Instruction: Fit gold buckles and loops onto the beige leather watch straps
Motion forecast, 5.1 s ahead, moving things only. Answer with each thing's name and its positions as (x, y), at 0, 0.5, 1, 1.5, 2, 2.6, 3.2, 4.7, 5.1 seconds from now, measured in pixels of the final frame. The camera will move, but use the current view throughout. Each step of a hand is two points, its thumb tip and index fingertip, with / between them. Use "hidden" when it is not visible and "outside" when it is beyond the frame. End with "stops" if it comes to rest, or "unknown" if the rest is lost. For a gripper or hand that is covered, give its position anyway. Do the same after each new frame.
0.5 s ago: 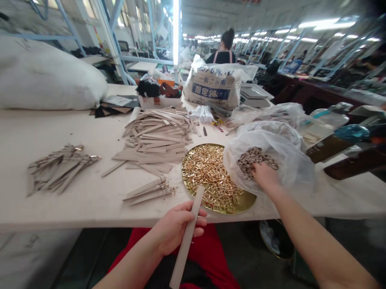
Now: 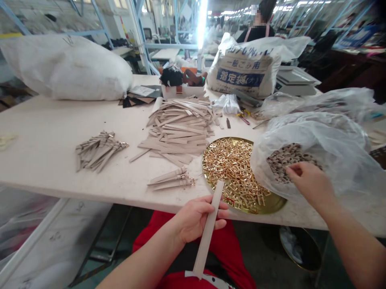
beige leather strap: (209, 228) (197, 206) (197, 209) (200, 220) (205, 213) (205, 217) (209, 215) (199, 202) (200, 197)
small beige leather loop: (288, 169) (223, 215) (237, 208) (229, 204) (219, 199) (219, 200) (215, 211) (201, 198) (200, 197)
left hand: (217, 212)/(223, 202) (198, 190)/(197, 179) (199, 208)/(204, 197) (212, 211)/(215, 218) (213, 206)/(218, 211) (214, 208)/(218, 213) (214, 217)/(217, 221) (210, 197)/(210, 201) (209, 198)/(208, 199)
right hand: (286, 170)/(289, 172) (226, 211)/(221, 210) (237, 206)/(230, 203) (231, 200)/(226, 200) (222, 197)/(220, 191) (221, 200)/(219, 199) (220, 209)/(219, 204) (214, 198)/(210, 191) (214, 200)/(210, 195)

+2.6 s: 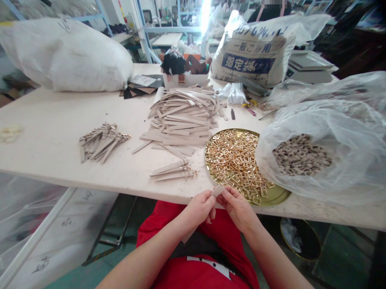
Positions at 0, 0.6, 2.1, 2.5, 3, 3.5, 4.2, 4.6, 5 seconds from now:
beige leather strap: (206, 206) (211, 205) (202, 192) (202, 187) (204, 188) (205, 189) (206, 202) stops
small beige leather loop: (221, 191) (217, 201) (202, 188) (202, 188) (202, 190) hidden hidden hidden hidden
small gold buckle: hidden hidden (214, 188) (213, 188) (215, 191) (221, 182) (211, 200) (207, 196) (209, 197)
left hand: (215, 198)/(220, 203) (215, 207)/(218, 211) (212, 188)/(211, 191) (211, 189)/(210, 190) (211, 192)/(211, 194) (207, 189)/(209, 197) (214, 199)/(210, 204) (212, 197)/(208, 204) (210, 196)/(207, 203)
right hand: (223, 191)/(221, 190) (222, 199)/(221, 194) (216, 189)/(212, 182) (216, 190)/(212, 186) (215, 198)/(210, 185) (226, 183)/(225, 179) (217, 192)/(215, 195) (211, 199)/(211, 195) (211, 198)/(212, 194)

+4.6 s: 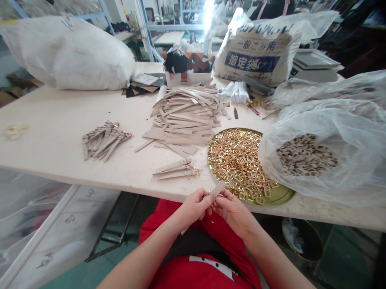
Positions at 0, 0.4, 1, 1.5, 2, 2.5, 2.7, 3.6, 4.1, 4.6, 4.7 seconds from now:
beige leather strap: (209, 200) (209, 199) (211, 200) (212, 201) (213, 200) (215, 201) (216, 197) (213, 190) (212, 192) (207, 197) (207, 199)
small beige leather loop: hidden hidden hidden hidden hidden hidden hidden (227, 182) (217, 190) (219, 197) (220, 199)
left hand: (215, 196)/(211, 203) (214, 195)/(210, 202) (214, 197)/(212, 207) (214, 202)/(210, 213) (217, 202)/(210, 211) (224, 202)/(222, 204) (225, 198)/(220, 205) (216, 189)/(216, 197) (214, 196)/(215, 203) (210, 197)/(208, 194) (210, 199)/(208, 197)
right hand: (215, 198)/(214, 193) (215, 197)/(216, 193) (218, 196)/(217, 200) (216, 200)/(214, 199) (219, 200)/(221, 202) (252, 186)/(247, 184) (297, 148)/(292, 147) (231, 181)/(229, 182) (220, 190)/(218, 186) (226, 188)/(220, 194) (220, 193)/(219, 193)

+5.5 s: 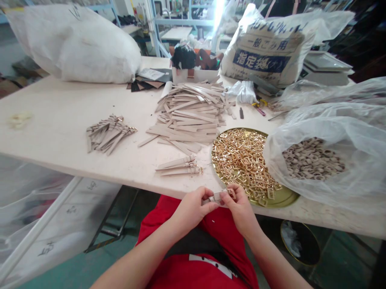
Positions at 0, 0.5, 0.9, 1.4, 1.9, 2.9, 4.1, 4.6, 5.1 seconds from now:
beige leather strap: (210, 200) (211, 203) (211, 208) (215, 212) (214, 211) (180, 173) stops
beige leather strap: hidden hidden hidden hidden hidden (184, 145) (218, 200) (219, 218) (213, 221)
small beige leather loop: (212, 199) (212, 203) (213, 208) hidden hidden hidden hidden hidden hidden
small gold buckle: (230, 193) (230, 202) (230, 209) (233, 209) (220, 194) (200, 170) stops
small beige leather loop: (217, 197) (216, 202) (216, 208) (219, 211) (217, 210) hidden hidden hidden hidden
small beige leather loop: hidden hidden hidden hidden hidden hidden hidden (294, 167) (239, 188)
left hand: (217, 206)/(214, 201) (217, 209)/(215, 206) (219, 215)/(221, 211) (223, 213)/(221, 224) (220, 213)/(215, 226) (179, 146)/(180, 146) (233, 195)/(229, 200) (233, 204)/(236, 207) (225, 208)/(232, 206)
right hand: (222, 193)/(226, 190) (219, 202)/(218, 203) (220, 209)/(217, 211) (224, 206)/(221, 207) (220, 205)/(215, 200) (200, 181)/(197, 176) (287, 157)/(288, 155) (288, 168)/(290, 168) (243, 187)/(241, 190)

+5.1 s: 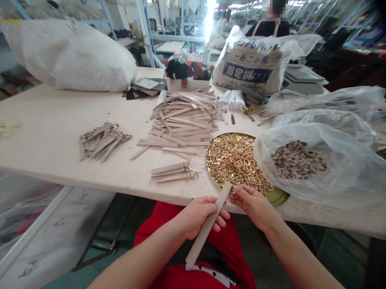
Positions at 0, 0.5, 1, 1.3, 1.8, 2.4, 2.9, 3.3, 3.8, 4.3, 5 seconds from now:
beige leather strap: (209, 223) (211, 228) (208, 225) (208, 210) (210, 212) (213, 206) (205, 201) (205, 202) (201, 194) (200, 204) (203, 206)
small beige leather loop: (233, 189) (230, 191) (230, 193) (228, 194) (227, 198) (216, 205) (210, 196) hidden hidden hidden hidden
small gold buckle: hidden hidden hidden hidden hidden hidden (237, 180) (219, 197) (212, 198) (219, 194) (207, 202)
left hand: (220, 210)/(226, 207) (220, 216)/(230, 206) (219, 204)/(229, 207) (215, 204)/(220, 201) (216, 211)/(218, 221) (216, 208)/(215, 193) (211, 197)/(211, 204) (219, 193)/(215, 198) (207, 193)/(206, 200) (206, 204)/(207, 208) (213, 203)/(209, 209)
right hand: (236, 188)/(235, 192) (232, 188)/(229, 187) (233, 190)/(229, 191) (231, 192)/(228, 189) (228, 197)/(226, 195) (219, 205)/(217, 204) (239, 180)/(239, 184) (220, 198)/(219, 202) (214, 200)/(212, 195) (222, 192)/(220, 187) (212, 201)/(212, 201)

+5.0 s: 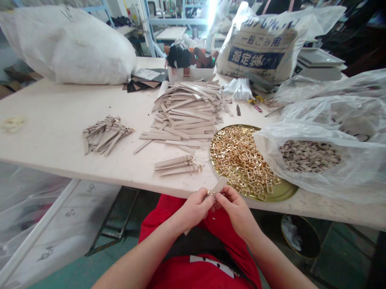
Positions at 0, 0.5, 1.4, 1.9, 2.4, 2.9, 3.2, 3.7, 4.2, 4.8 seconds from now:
beige leather strap: (207, 200) (207, 202) (204, 202) (212, 196) (212, 197) (216, 199) (216, 200) (224, 186) (217, 193) (211, 196)
small beige leather loop: hidden hidden hidden hidden hidden hidden hidden (241, 182) (231, 180) (223, 190)
left hand: (216, 196)/(213, 202) (214, 200)/(210, 207) (212, 203)/(207, 212) (222, 198)/(220, 199) (224, 196)/(218, 204) (225, 199)/(220, 207) (224, 200)/(218, 208) (233, 184)/(231, 194) (223, 190)/(221, 200) (215, 197)/(218, 192)
right hand: (216, 195)/(215, 194) (214, 201)/(212, 197) (215, 201)/(215, 204) (260, 180)/(253, 179) (287, 163)/(286, 161) (296, 155)/(295, 158) (290, 151)/(290, 154) (242, 182)/(241, 189) (236, 179)/(234, 178) (223, 192)/(221, 188)

